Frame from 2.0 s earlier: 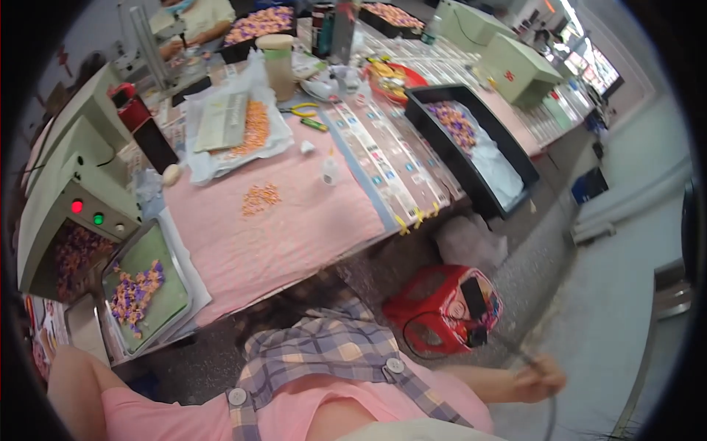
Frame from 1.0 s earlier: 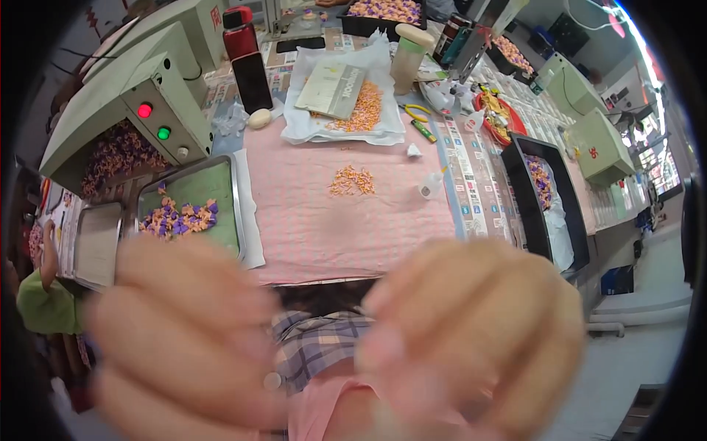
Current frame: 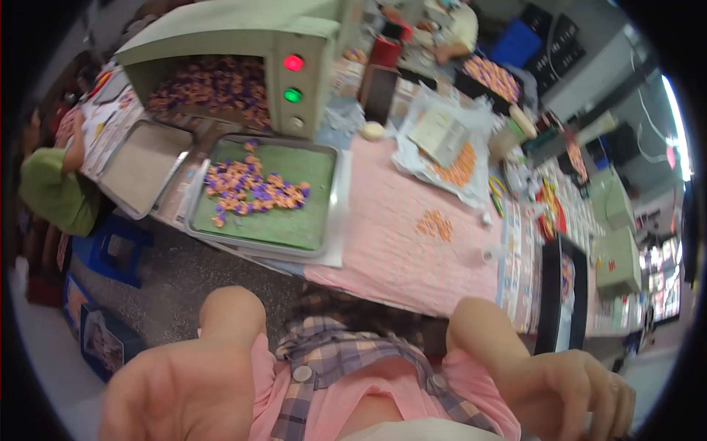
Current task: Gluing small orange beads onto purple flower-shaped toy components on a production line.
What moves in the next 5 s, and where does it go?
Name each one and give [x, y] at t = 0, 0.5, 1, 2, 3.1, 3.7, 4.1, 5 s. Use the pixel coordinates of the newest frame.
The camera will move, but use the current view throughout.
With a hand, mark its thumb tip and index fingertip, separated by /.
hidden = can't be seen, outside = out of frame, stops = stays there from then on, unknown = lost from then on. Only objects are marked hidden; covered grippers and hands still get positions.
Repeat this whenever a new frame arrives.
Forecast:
metal tray with green liner: [265, 195] [265, 195] [267, 191] [514, 229] [608, 308] [467, 215] [260, 226] [271, 198]
batch of purple and orange toy parts: [250, 187] [250, 187] [252, 184] [491, 193] [576, 294] [576, 294] hidden hidden
right hand: outside [626, 352]/[632, 355] [398, 204]/[396, 184] [554, 296]/[562, 277] [603, 345]/[616, 343] [517, 275]/[525, 254] [343, 243]/[339, 224] [378, 271]/[374, 254]

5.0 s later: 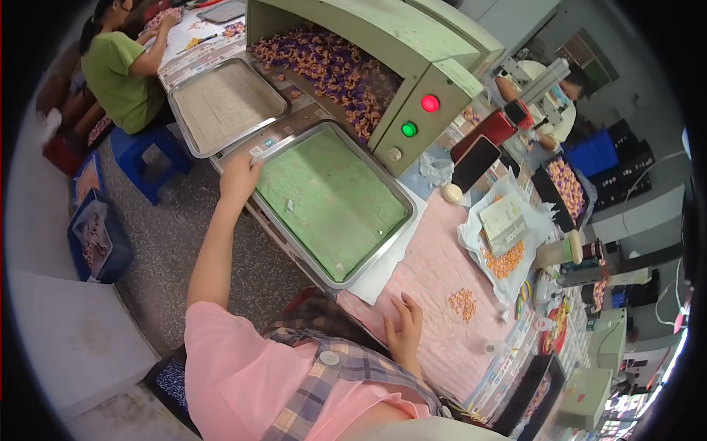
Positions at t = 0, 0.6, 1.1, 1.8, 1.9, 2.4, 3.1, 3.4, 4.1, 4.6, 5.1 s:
handful of purple and orange toy parts: hidden hidden hidden hidden hidden hidden [346, 101] [333, 117] [335, 73] [424, 234] [440, 269]
left hand: [261, 161]/[254, 157] [383, 117]/[387, 106] [383, 117]/[392, 110] [384, 113]/[388, 105] [384, 113]/[388, 105] [384, 115]/[388, 107] [342, 78]/[348, 85] [332, 88]/[336, 99] [335, 60]/[345, 62] [422, 232]/[424, 228] [475, 307]/[488, 290]
right hand: [393, 318]/[399, 302] [394, 316]/[398, 304] [402, 263]/[399, 258] [401, 156]/[388, 162] [401, 156]/[387, 162] [412, 176]/[394, 177] [438, 276]/[428, 276] [434, 291]/[425, 291] [461, 319]/[455, 318] [488, 364]/[483, 368] [487, 340]/[493, 334]

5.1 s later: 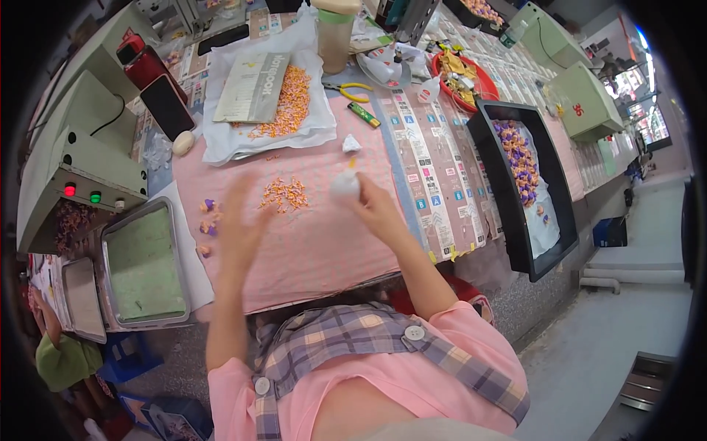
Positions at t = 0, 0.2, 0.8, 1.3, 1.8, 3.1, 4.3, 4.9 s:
white glue bottle with yellow nozzle: [346, 185] [305, 195] [285, 217] [291, 224] [280, 229] [277, 236] [294, 209] [371, 163]
crumpled white tissue: [351, 143] [351, 143] [313, 171] [318, 193] [370, 141] [320, 198] [377, 149] [377, 149]
left hand: [269, 205]/[256, 178] [319, 197]/[317, 178] [300, 226]/[294, 200] [310, 231]/[303, 203] [301, 238]/[299, 217] [296, 238]/[302, 220] [299, 214]/[285, 170] [165, 215]/[165, 202]
right hand: [343, 197]/[350, 180] [316, 216]/[315, 197] [323, 161]/[324, 164] [329, 181]/[326, 185] [345, 174]/[345, 164] [321, 201]/[320, 190] [299, 221]/[296, 200] [369, 169]/[374, 158]

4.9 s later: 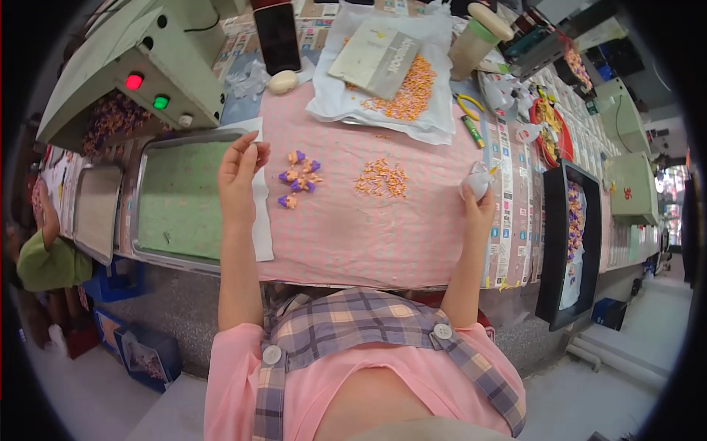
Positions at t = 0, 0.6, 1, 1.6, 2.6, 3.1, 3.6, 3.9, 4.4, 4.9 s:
cream oval earbud case: [283, 82] [283, 83] [291, 78] [324, 225] [325, 215] [317, 230] [332, 219] [325, 220] [317, 215] [280, 120]
left hand: [253, 148]/[257, 135] [279, 86]/[270, 81] [299, 83]/[281, 76] [331, 238]/[313, 189] [193, 348]/[178, 323] unknown
right hand: [468, 186]/[473, 178] [468, 188]/[486, 176] [489, 207]/[511, 197] [329, 231]/[332, 213] [340, 204]/[325, 204] [324, 222]/[311, 222] [345, 215]/[334, 210] [342, 210]/[332, 208] [335, 209]/[326, 205] [348, 179]/[347, 155]

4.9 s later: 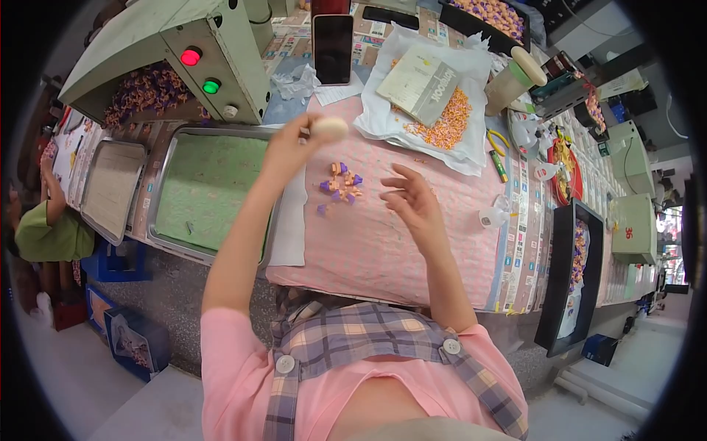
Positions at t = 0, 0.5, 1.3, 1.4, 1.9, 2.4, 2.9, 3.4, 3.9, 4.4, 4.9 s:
single purple and orange toy part: hidden hidden hidden hidden [383, 226] [393, 236] [396, 239] stops
white glue bottle with yellow nozzle: [492, 217] [492, 217] [491, 229] [486, 230] [491, 247] [493, 271] [473, 271] stops
cream oval earbud case: [328, 130] [325, 92] stops
left hand: [327, 140]/[320, 121] [311, 86]/[300, 83] [356, 195]/[353, 186] [359, 197]/[357, 187] [382, 225]/[387, 213] [392, 237]/[400, 223] [396, 239]/[403, 225] unknown
right hand: [391, 197]/[391, 174] [466, 243]/[469, 231] [489, 225]/[493, 217] [483, 228]/[489, 220] [491, 259]/[487, 234] [493, 290]/[509, 255] [465, 290]/[487, 259] [467, 293]/[486, 259] [468, 288]/[485, 257] stops

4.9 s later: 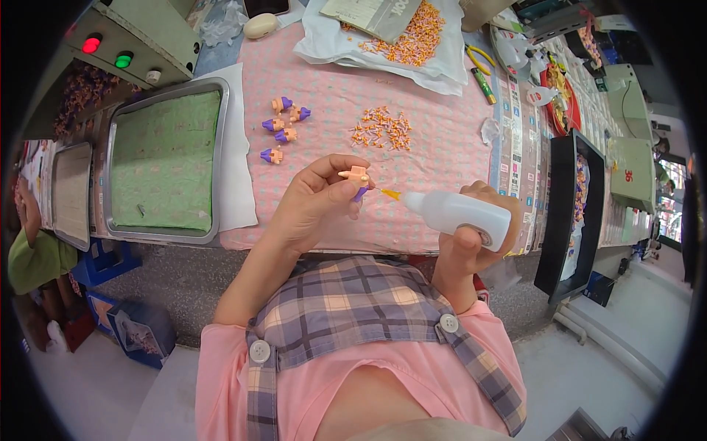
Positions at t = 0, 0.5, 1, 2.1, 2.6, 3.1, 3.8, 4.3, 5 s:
single purple and orange toy part: [357, 181] [357, 182] [322, 169] [299, 148] [302, 148] [308, 147] [315, 146] [310, 146] [305, 150]
white glue bottle with yellow nozzle: [460, 216] [452, 215] [558, 155] [532, 150] [532, 150] [532, 150] [532, 150] [532, 150] [536, 160]
green lighter: [483, 86] [483, 86] [483, 86] [558, 165] [551, 158] [551, 158] [490, 89] [496, 100] [496, 100]
right hand: [450, 238]/[479, 200] [441, 236]/[472, 199] [552, 157]/[560, 155] [554, 151]/[556, 161] [550, 152]/[551, 162] [550, 151]/[552, 160] [494, 93]/[505, 93] [525, 149]/[537, 152] [533, 159]/[527, 157]

